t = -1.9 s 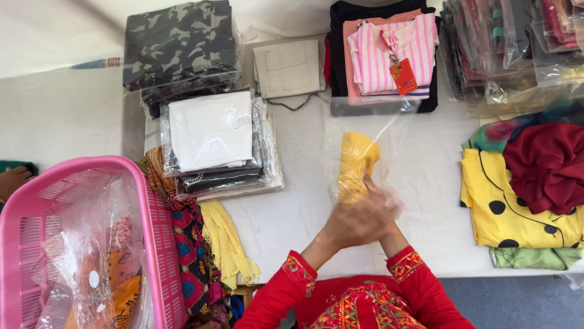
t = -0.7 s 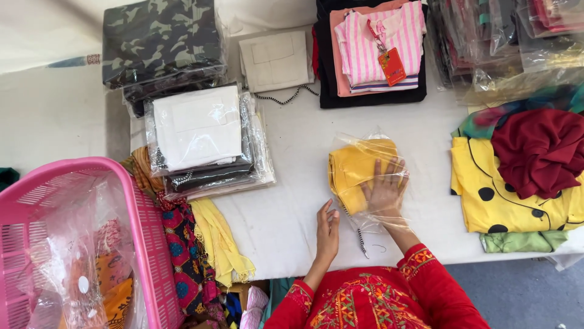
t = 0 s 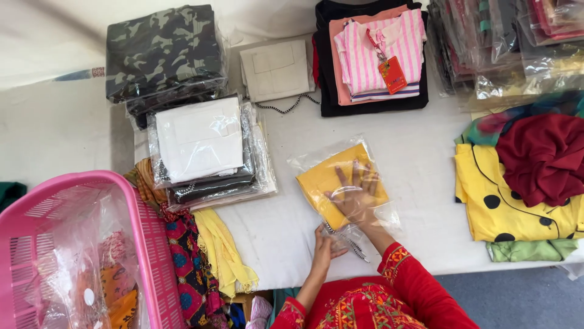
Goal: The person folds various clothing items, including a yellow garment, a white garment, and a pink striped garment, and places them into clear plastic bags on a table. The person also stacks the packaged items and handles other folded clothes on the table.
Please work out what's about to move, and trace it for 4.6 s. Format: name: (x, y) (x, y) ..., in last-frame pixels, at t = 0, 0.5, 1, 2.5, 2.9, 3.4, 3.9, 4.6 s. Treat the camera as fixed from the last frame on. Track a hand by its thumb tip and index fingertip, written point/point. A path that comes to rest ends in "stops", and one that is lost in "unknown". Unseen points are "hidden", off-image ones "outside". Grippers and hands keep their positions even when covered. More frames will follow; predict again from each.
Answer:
folded yellow garment: (341, 185) (340, 180) (339, 180) (339, 180) (341, 180) (340, 184) (337, 181) (340, 173)
clear plastic bag: (347, 194) (345, 196) (348, 207) (346, 205) (345, 201) (342, 195) (344, 206) (347, 196)
left hand: (330, 237)/(325, 224) (319, 242)/(316, 238) (326, 246)/(311, 231) (327, 246)/(322, 247) (325, 226)/(307, 212) (330, 225)/(320, 211) (360, 266)/(364, 239) (314, 209)/(310, 205)
right hand: (325, 193)/(338, 163) (329, 217)/(333, 192) (371, 279)/(370, 272) (397, 234)/(404, 243) (388, 223)/(389, 192) (392, 222)/(387, 213) (379, 206)/(393, 194) (392, 201)/(385, 180)

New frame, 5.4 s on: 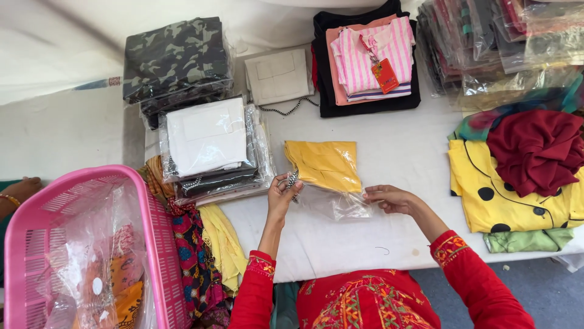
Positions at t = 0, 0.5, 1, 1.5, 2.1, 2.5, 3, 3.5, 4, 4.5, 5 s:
folded yellow garment: (324, 164) (329, 149) (323, 159) (336, 168) (351, 184) (357, 197) (358, 191) (357, 191) (356, 194) (354, 195) (386, 184)
clear plastic bag: (328, 178) (331, 158) (330, 167) (338, 172) (351, 185) (356, 197) (358, 190) (357, 191) (356, 194) (354, 195) (385, 184)
left hand: (299, 184)/(291, 175) (295, 165)/(287, 156) (310, 204)/(303, 194) (314, 207)/(309, 205) (315, 203)/(310, 207) (321, 217)/(309, 197) (349, 205)/(338, 178) (349, 205)/(336, 176) (323, 194)/(313, 179) (318, 190)/(314, 192) (354, 186)/(351, 180)
right hand: (364, 197)/(365, 192) (379, 155)/(379, 156) (386, 183)/(382, 169) (378, 188)/(380, 186) (381, 212)/(387, 212) (392, 244)/(404, 230) (356, 210)/(371, 184) (355, 207)/(370, 181) (380, 201)/(389, 187) (387, 204)/(394, 213) (392, 204)/(396, 200)

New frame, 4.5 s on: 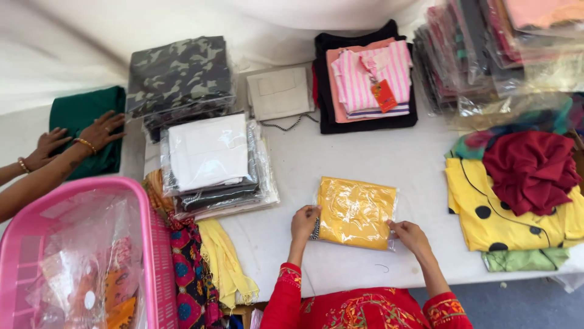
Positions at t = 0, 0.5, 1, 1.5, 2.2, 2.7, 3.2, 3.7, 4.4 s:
folded yellow garment: (356, 213) (388, 203) (223, 143) (212, 160) stops
clear plastic bag: (356, 213) (388, 203) (223, 143) (212, 160) stops
orange printed plastic packaging: (109, 292) (109, 292) (109, 292) (109, 292) (109, 292) (109, 292) (109, 292) (109, 292) (74, 321)
left hand: (320, 207)/(316, 209) (360, 206)/(356, 199) (181, 160)/(169, 153) (214, 196)/(195, 184) (342, 256)/(339, 236) (340, 258)/(337, 239) (309, 307)/(301, 294) (152, 287)/(150, 277) (102, 315)/(105, 300)
right hand: (389, 223)/(396, 232) (394, 223)/(398, 219) (265, 153)/(274, 151) (341, 211)/(348, 192) (386, 243)/(398, 221) (380, 251)/(392, 221) (319, 220)/(328, 190) stops

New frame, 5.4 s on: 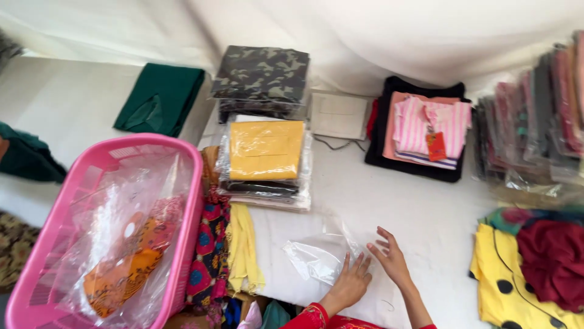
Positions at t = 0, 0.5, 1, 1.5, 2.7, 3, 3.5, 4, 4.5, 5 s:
clear plastic bag: (322, 251) (343, 250) (340, 243) (351, 234) (362, 238) (359, 239) (336, 245) (321, 245) (317, 250) (315, 247)
left hand: (365, 283)/(364, 277) (378, 299)/(380, 272) (370, 290)/(358, 252) (369, 295)/(365, 256) (325, 249)/(328, 247) (328, 251)/(327, 253) (372, 263)/(370, 242) (363, 260)/(367, 248) (374, 254)/(372, 237) (380, 261)/(376, 249)
right hand: (372, 243)/(377, 228) (383, 255)/(385, 236) (389, 251)/(392, 238) (393, 260)/(399, 237) (410, 265)/(414, 247) (408, 265)/(412, 247) (390, 274)/(395, 261) (385, 278)/(385, 255) (387, 236)/(388, 228) (340, 138)/(344, 148)

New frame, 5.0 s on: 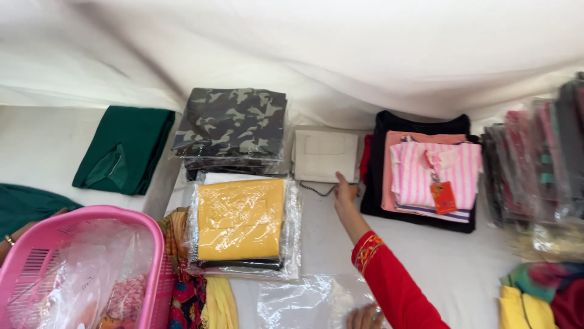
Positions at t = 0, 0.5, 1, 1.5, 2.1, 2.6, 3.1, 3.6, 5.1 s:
clear plastic bag: (313, 303) (320, 307) (312, 304) (309, 310) (315, 326) outside outside outside (341, 288)
folded white garment with drawstring: (326, 155) (343, 170) (411, 317) (409, 318) (412, 322) (402, 315) (408, 327) outside outside
left hand: (388, 321)/(382, 306) (385, 327)/(384, 309) (374, 320)/(371, 297) (366, 324)/(367, 305) outside/(385, 311) (368, 310)/(368, 300) outside/(385, 315) (367, 318)/(368, 307) outside/(398, 321)
right hand: (337, 171)/(342, 180) (345, 177)/(351, 173) (442, 319)/(446, 307) (428, 304)/(451, 285) outside/(411, 296) (426, 297)/(433, 285) outside/(415, 290) outside/(416, 300) outside/(452, 308)

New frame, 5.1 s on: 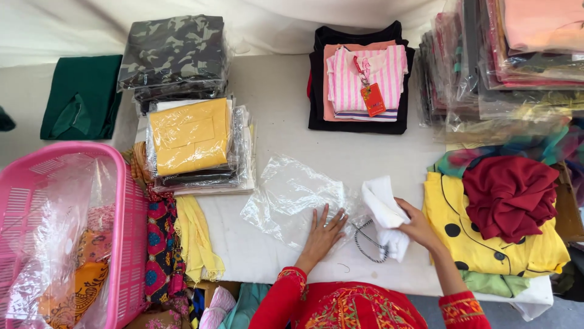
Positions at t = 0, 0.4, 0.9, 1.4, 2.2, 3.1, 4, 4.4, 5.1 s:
clear plastic bag: (299, 201) (295, 199) (297, 198) (297, 200) (310, 192) (306, 192) (325, 192) (340, 193) (339, 193)
folded white garment with drawstring: (386, 216) (397, 243) (374, 232) (380, 232) (356, 231) (349, 211) (323, 196) (342, 198) (321, 175)
left hand: (345, 236)/(348, 216) (341, 221)/(343, 207) (342, 229)/(346, 224) (338, 211)/(340, 206) (355, 218)/(359, 210) (353, 219)/(357, 210) (360, 228)/(365, 219) (342, 227)/(335, 207) (300, 238)/(294, 227)
right hand: (391, 226)/(391, 199) (408, 247)/(394, 232) (381, 237)/(373, 218) (390, 237)/(383, 218) (366, 238)/(360, 219) (354, 218)/(354, 198) (328, 208)/(327, 185) (341, 219)/(349, 193) (320, 191)/(325, 166)

